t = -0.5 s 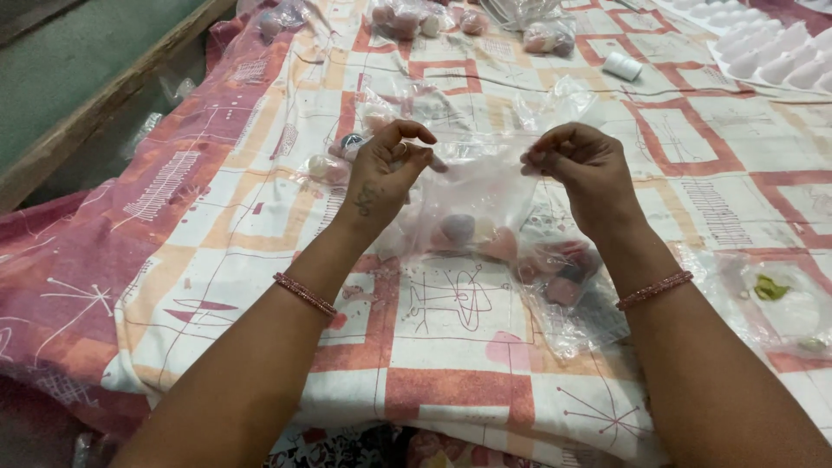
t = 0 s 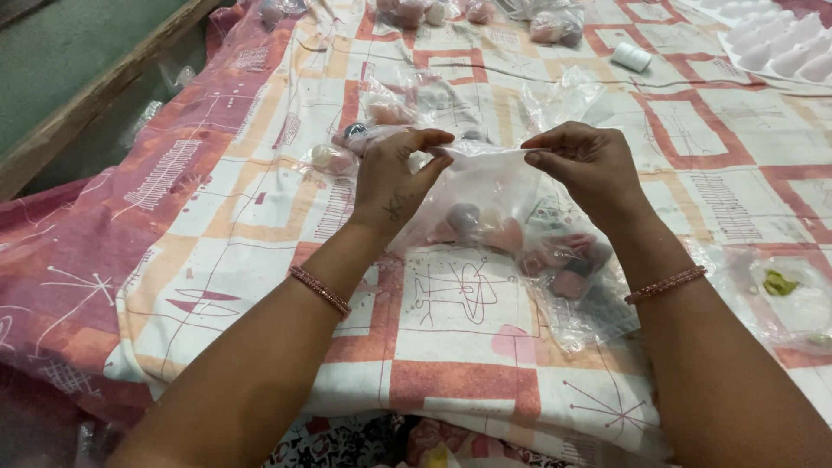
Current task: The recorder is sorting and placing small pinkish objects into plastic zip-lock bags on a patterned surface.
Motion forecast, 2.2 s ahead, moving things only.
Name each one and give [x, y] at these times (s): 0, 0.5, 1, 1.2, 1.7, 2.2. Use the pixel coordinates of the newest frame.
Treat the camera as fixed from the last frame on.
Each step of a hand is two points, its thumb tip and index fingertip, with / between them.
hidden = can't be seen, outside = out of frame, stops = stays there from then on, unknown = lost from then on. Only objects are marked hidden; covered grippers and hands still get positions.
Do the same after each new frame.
left hand: [450, 160]/[450, 138] [441, 147]/[439, 139] [444, 165]/[447, 139] [447, 161]/[445, 151] [443, 165]/[452, 151] [449, 179]/[454, 158]

